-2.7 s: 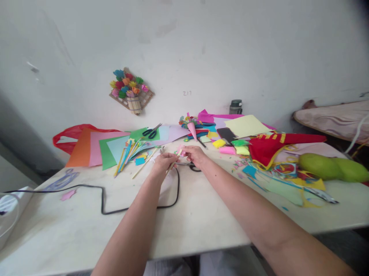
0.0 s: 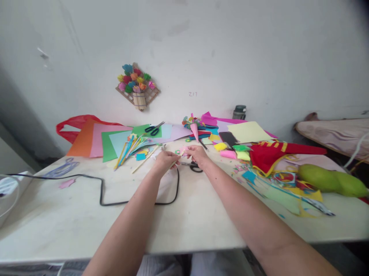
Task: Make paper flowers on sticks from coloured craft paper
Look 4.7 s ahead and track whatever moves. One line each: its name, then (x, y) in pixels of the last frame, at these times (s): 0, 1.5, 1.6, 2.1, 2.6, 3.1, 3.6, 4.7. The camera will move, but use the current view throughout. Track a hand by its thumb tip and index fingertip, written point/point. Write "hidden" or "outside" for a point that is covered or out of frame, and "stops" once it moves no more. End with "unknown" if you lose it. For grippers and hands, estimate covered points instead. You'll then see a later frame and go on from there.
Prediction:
right hand: (184, 151)/(184, 152) (185, 151)/(185, 153) (185, 151)/(185, 153) (186, 147)/(185, 150) (191, 145)/(189, 143) (185, 151)/(181, 146) (182, 151)/(181, 150) (181, 150)/(179, 151)

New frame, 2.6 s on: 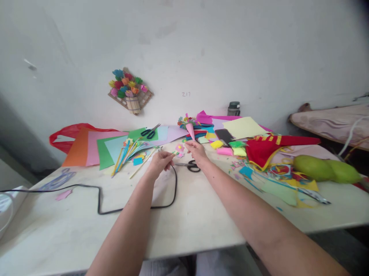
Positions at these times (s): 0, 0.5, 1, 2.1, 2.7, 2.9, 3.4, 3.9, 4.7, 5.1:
pale yellow stick with pink paper petals: (169, 160) (167, 163) (166, 167) (166, 168) (166, 168) (166, 168) (168, 170) (168, 169) stops
right hand: (186, 145)/(185, 144) (181, 152)/(177, 148) (178, 152)/(177, 152) (177, 152)/(176, 153) (177, 153)/(174, 150) (177, 152)/(175, 152) (177, 151)/(176, 155) (179, 151)/(178, 154) (178, 151)/(179, 146) (179, 150)/(180, 152)

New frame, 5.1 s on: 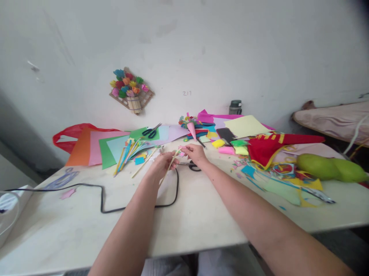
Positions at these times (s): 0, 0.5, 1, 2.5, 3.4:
pale yellow stick with pink paper petals: (170, 166) (168, 167) (165, 166) (168, 167) (164, 158)
left hand: (176, 153)/(178, 155) (175, 152)/(177, 153) (169, 148)/(170, 148) (178, 154)/(177, 155) (169, 147)/(167, 153)
right hand: (181, 149)/(181, 151) (178, 156)/(181, 147) (189, 150)/(188, 152) (177, 149)/(180, 154) (184, 145)/(183, 149)

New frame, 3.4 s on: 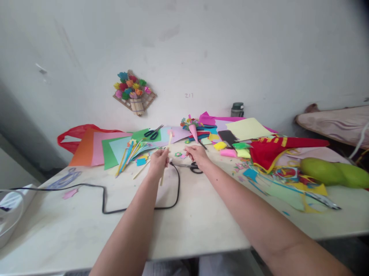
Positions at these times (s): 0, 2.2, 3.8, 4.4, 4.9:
right hand: (186, 147)/(185, 151) (208, 142)/(209, 140) unknown

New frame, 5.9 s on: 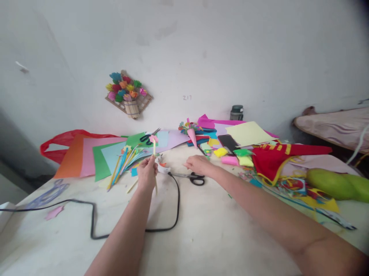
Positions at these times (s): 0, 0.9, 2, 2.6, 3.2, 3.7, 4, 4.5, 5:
pale yellow stick with pink paper petals: (155, 164) (171, 162) (176, 166) (173, 167) (171, 172) (174, 169) (181, 167) (184, 160) (180, 158)
black-handled scissors: (193, 178) (207, 177) (227, 177) stops
white hot glue gun: (162, 167) hidden (160, 168) (117, 168) (82, 199) stops
left hand: (156, 155)/(155, 160) (175, 152)/(172, 156) (154, 171)/(151, 169) (111, 177)/(107, 174) (74, 206)/(68, 205) (91, 183)/(84, 182) (165, 153)/(160, 157) (182, 147)/(184, 151) (181, 152)/(181, 155)
right hand: (185, 164)/(188, 169) (202, 174)/(200, 174) (171, 152)/(170, 156) (169, 153)/(167, 156) (164, 158)/(163, 162) (171, 158)/(170, 159) (178, 154)/(179, 155) (183, 147)/(183, 148) (182, 144)/(180, 146)

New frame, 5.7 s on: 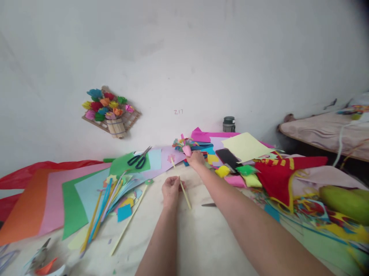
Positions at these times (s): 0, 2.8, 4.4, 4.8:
pale yellow stick with pink paper petals: (181, 183) (189, 195) stops
paper flower bouquet in pink cone: (186, 147) hidden hidden (153, 172)
right hand: (187, 156)/(193, 154) (185, 166)/(184, 168) (177, 175)/(180, 177) (176, 176)/(177, 175)

